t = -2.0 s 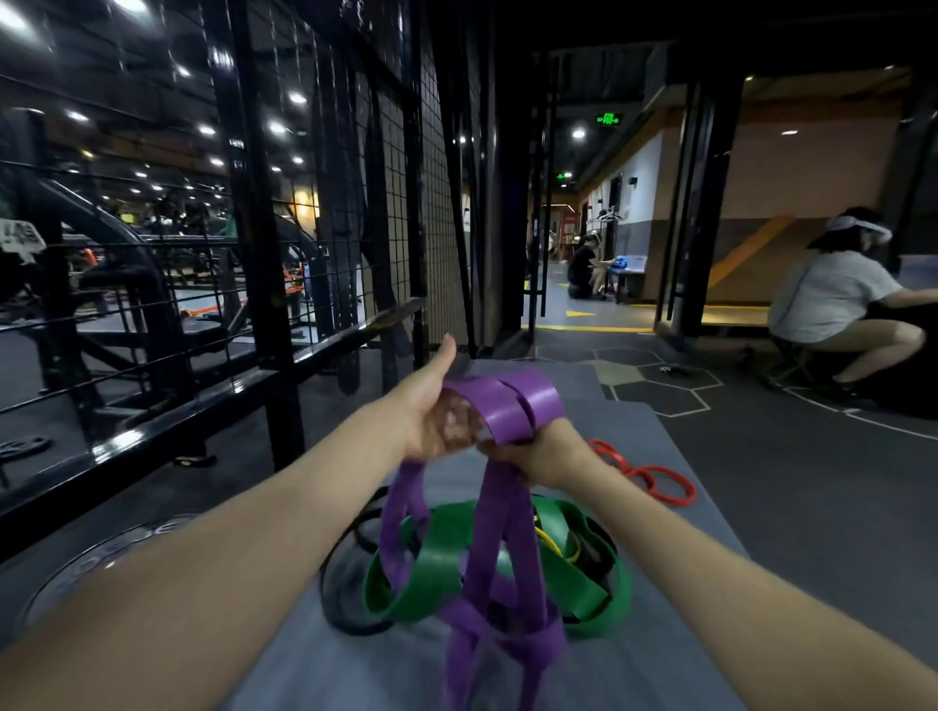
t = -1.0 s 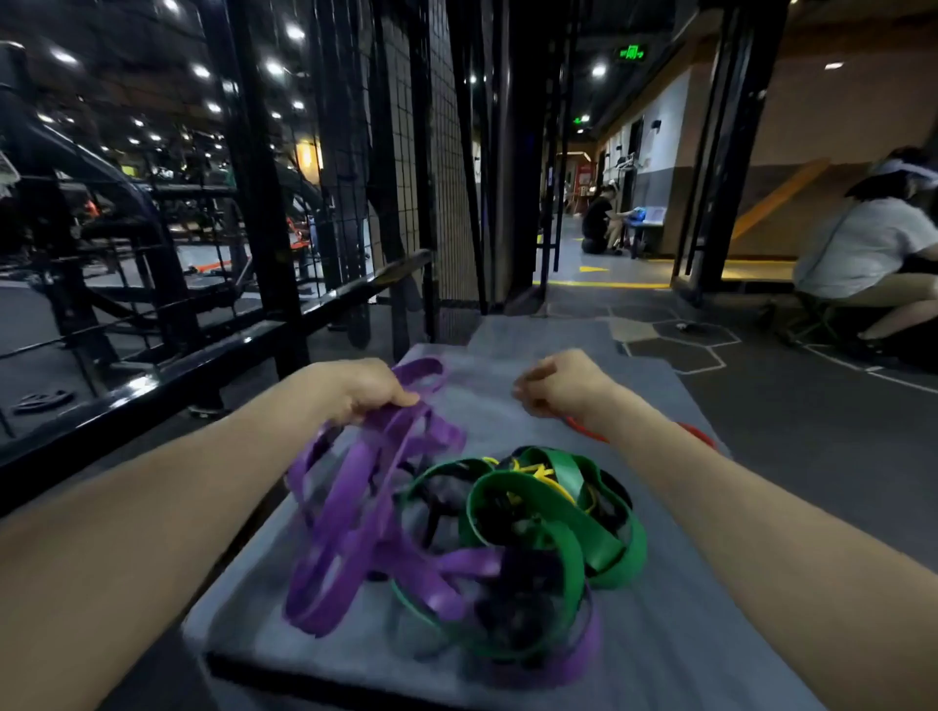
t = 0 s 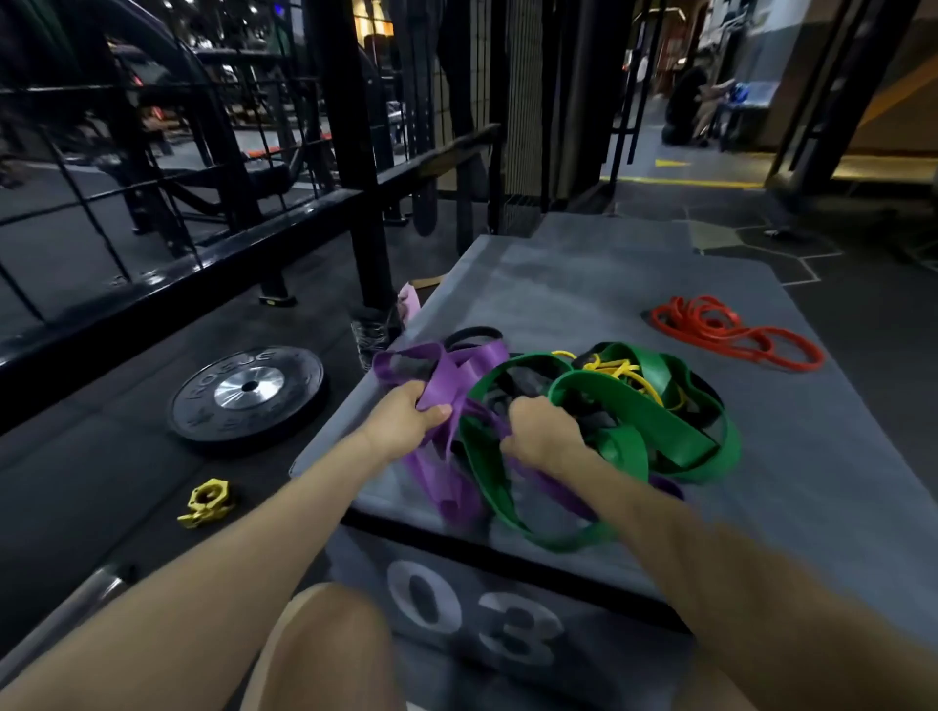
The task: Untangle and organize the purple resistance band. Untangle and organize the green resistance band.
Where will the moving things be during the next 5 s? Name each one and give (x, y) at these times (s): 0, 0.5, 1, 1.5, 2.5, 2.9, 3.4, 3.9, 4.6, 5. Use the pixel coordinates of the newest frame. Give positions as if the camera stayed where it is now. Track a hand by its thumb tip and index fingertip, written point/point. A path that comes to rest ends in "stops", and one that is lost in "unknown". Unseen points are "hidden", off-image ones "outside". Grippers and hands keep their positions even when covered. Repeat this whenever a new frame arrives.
purple resistance band: (447, 418) (472, 278) (531, 179) (513, 284) (537, 309) stops
green resistance band: (608, 432) (608, 432) (608, 432) (608, 432) (595, 432) (600, 436) (621, 458) (618, 442) stops
black resistance band: (473, 344) (473, 344) (473, 344) (473, 344) (473, 344) (473, 344) (473, 344) (473, 373) stops
left hand: (452, 404)/(443, 403) (457, 200)/(462, 192) (509, 152)/(514, 135) (487, 307)/(483, 312) (553, 403)/(517, 380) (515, 394)/(508, 384) (572, 418)/(551, 391) (538, 381)/(539, 356) (536, 383)/(523, 355) (562, 400)/(560, 361)
right hand: (508, 441)/(519, 423) (537, 212)/(528, 205) (575, 141)/(561, 142) (523, 313)/(518, 290) (583, 438)/(610, 388) (652, 408)/(659, 396) (665, 437)/(642, 418) (665, 417)/(647, 401) (709, 401)/(691, 380) (695, 403)/(676, 388)

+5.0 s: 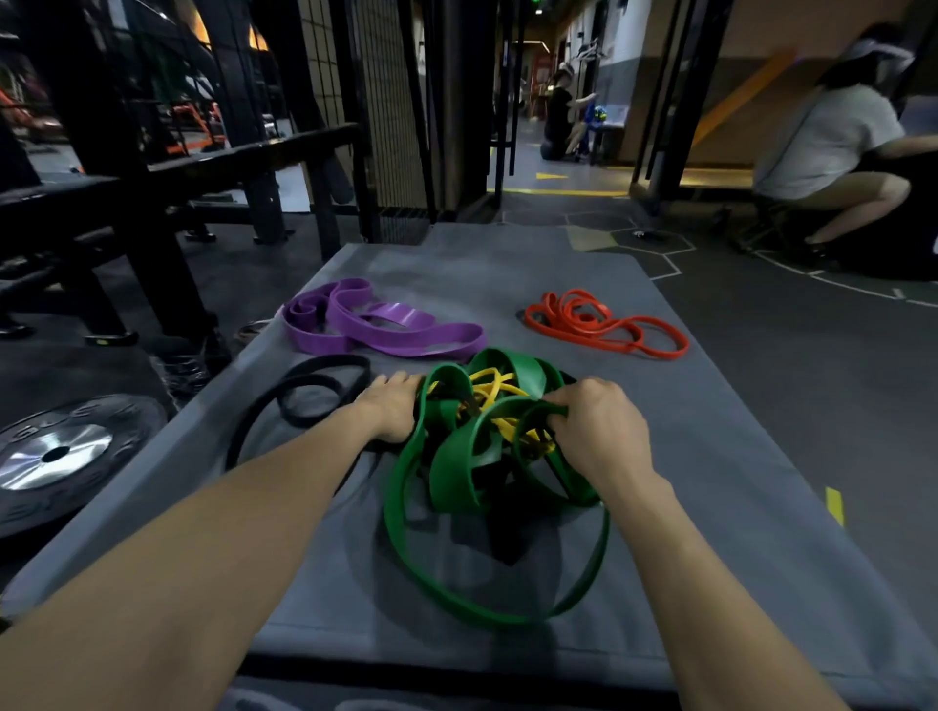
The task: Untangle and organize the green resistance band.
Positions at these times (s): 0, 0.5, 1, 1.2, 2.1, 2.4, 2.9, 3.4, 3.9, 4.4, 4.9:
green resistance band: (487, 462) (464, 453) (475, 454) (428, 450) (545, 434) (523, 507) (535, 517) (516, 521) (514, 521) (511, 469) (520, 489)
black resistance band: (308, 399) (352, 355) (346, 235) (355, 192) (312, 310) (364, 381) (415, 401) (399, 402) (367, 415) (340, 420) (349, 447)
thin yellow resistance band: (506, 406) (506, 406) (506, 406) (444, 396) (559, 393) (547, 441) (567, 446) (549, 450) (530, 450) (418, 432) (409, 435)
left hand: (427, 423)/(424, 376) (372, 208)/(386, 208) outside outside (305, 243)/(312, 232) (358, 420)/(325, 348) (531, 291)/(517, 323) (530, 278)/(511, 324) (482, 305)/(462, 326) (389, 289)/(354, 332) (419, 312)/(396, 348)
right hand: (562, 410)/(542, 394) (576, 382)/(554, 361) (512, 358)/(526, 280) (393, 274)/(502, 172) (575, 120)/(578, 136) (521, 297)/(550, 308) (544, 340)/(551, 315) (500, 411)/(556, 424) (461, 425)/(516, 403) (517, 283)/(491, 275) (513, 335)/(486, 328)

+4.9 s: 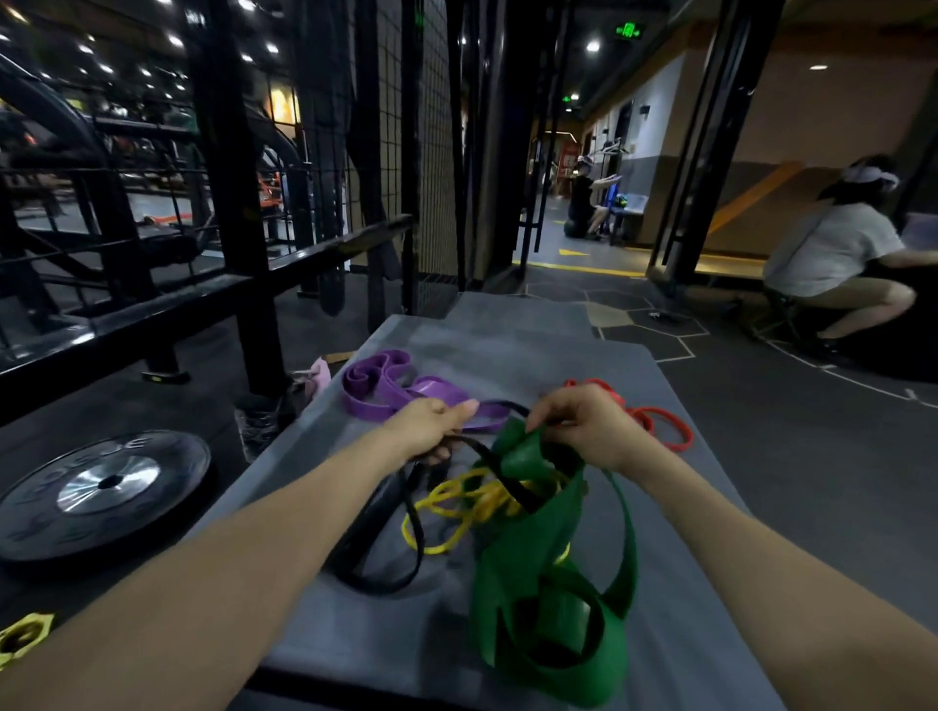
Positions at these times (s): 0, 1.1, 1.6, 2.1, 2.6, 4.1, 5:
green resistance band: (550, 557) (587, 559) (589, 552) (584, 557) (561, 564) (568, 560) (602, 438)
black resistance band: (399, 506) (369, 552) (363, 559) (369, 560) (359, 550) (375, 542) (404, 442)
thin yellow resistance band: (466, 506) (461, 528) (463, 542) (455, 533) (467, 494) (547, 484) (589, 353)
left hand: (473, 404)/(454, 432) (431, 484)/(415, 501) (439, 483)/(428, 508) (431, 475)/(423, 499) (418, 473)/(400, 496) (443, 488)/(421, 497) (541, 337)/(499, 309)
right hand: (547, 431)/(528, 426) (468, 511)/(475, 455) (484, 559)/(466, 482) (486, 518)/(478, 501) (503, 478)/(484, 475) (538, 522)/(549, 498) (587, 263)/(571, 264)

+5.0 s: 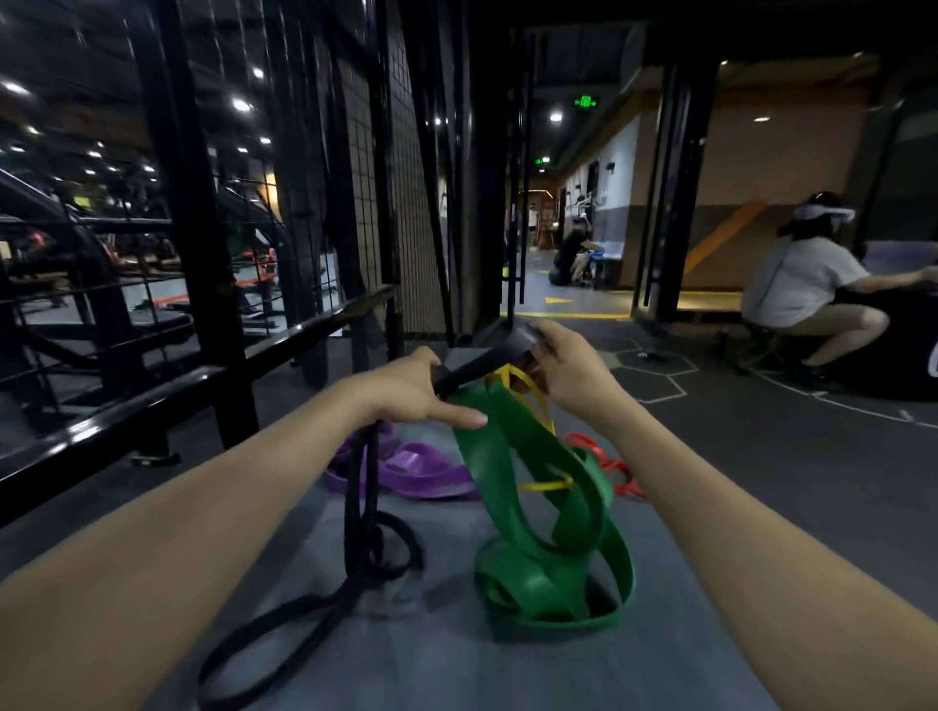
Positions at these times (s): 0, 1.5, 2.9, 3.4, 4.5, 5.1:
green resistance band: (545, 513) (486, 552) (577, 573) (552, 594) stops
black resistance band: (363, 528) (306, 574) (349, 585) (316, 550) (300, 510) (283, 522)
thin yellow resistance band: (535, 425) (501, 561) (545, 525) (497, 543) (473, 449) (480, 464)
left hand: (487, 414)/(452, 387) (392, 523)/(378, 498) (392, 460)/(369, 477) (358, 371)/(340, 423) (364, 313)/(348, 342) (302, 287)/(297, 330)
right hand: (528, 339)/(515, 340) (468, 481)/(466, 452) (597, 453)/(613, 444) (461, 499)/(478, 450) (490, 308)/(489, 332) (543, 364)/(537, 373)

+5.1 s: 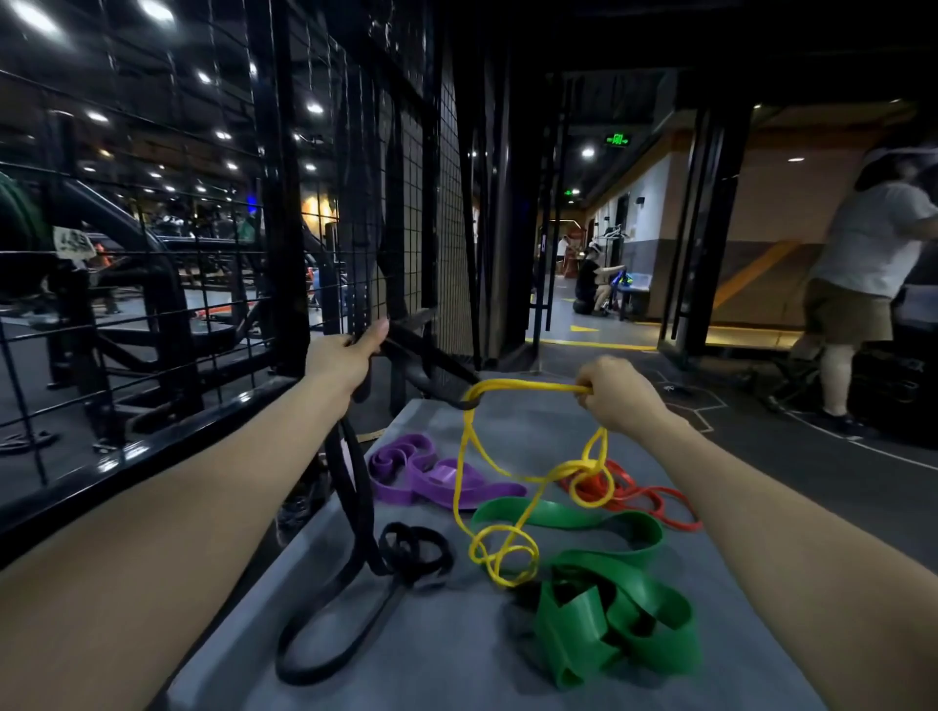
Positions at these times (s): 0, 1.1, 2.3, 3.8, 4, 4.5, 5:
black resistance band: (363, 513) (430, 588) (393, 572) (311, 594) (311, 598) (342, 597) (356, 593)
thin yellow resistance band: (528, 476) (496, 548) (465, 559) (396, 640) (398, 644) (468, 573) (514, 542)
left hand: (389, 314)/(382, 350) (515, 526)/(498, 502) (444, 430)/(438, 449) (360, 493)/(350, 501) (367, 499)/(352, 506) (386, 538)/(378, 540) (364, 546)/(346, 575)
right hand: (588, 390)/(582, 398) (508, 458)/(523, 474) (485, 479)/(497, 489) (419, 598)/(423, 597) (428, 598)/(430, 599) (481, 429)/(478, 450) (586, 406)/(574, 410)

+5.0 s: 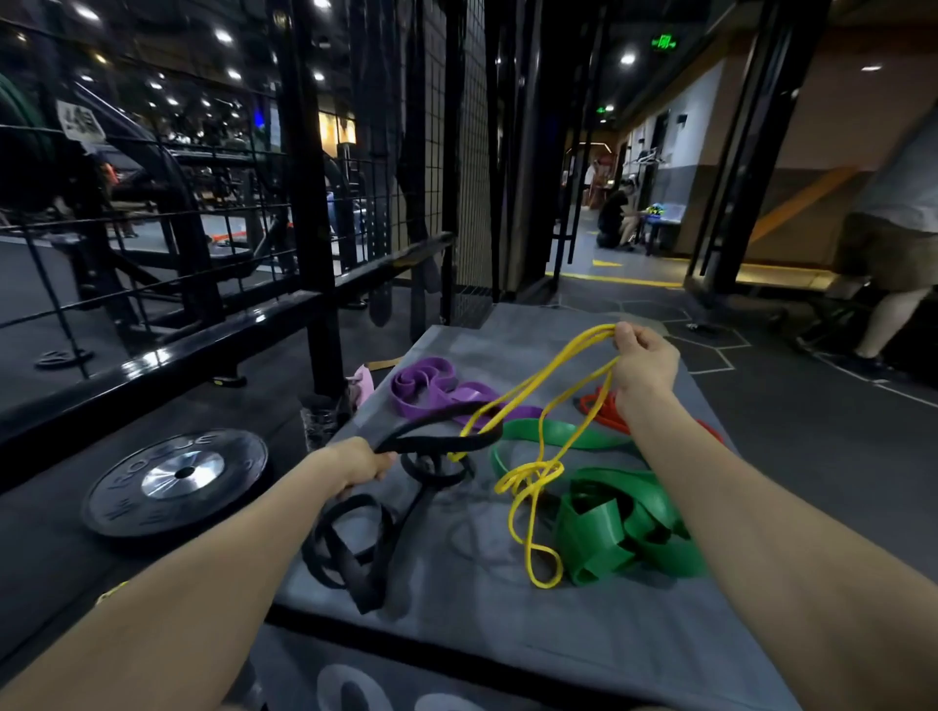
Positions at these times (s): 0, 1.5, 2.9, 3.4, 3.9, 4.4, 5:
black resistance band: (388, 491) (397, 507) (397, 451) (392, 470) stops
thin yellow resistance band: (539, 454) (547, 508) (543, 508) (548, 510) (553, 485) (552, 486) (466, 526)
left hand: (393, 453)/(376, 478) (392, 473)/(390, 482) (460, 466)/(447, 417) (526, 433)/(531, 466) (390, 359)/(407, 394) (573, 460)/(561, 487) (442, 447)/(445, 480)
right hand: (623, 323)/(610, 328) (505, 473)/(518, 485) (540, 467)/(543, 456) (571, 493)/(563, 472) (629, 508)/(629, 506) (540, 428)/(558, 437) (538, 515)/(544, 468)

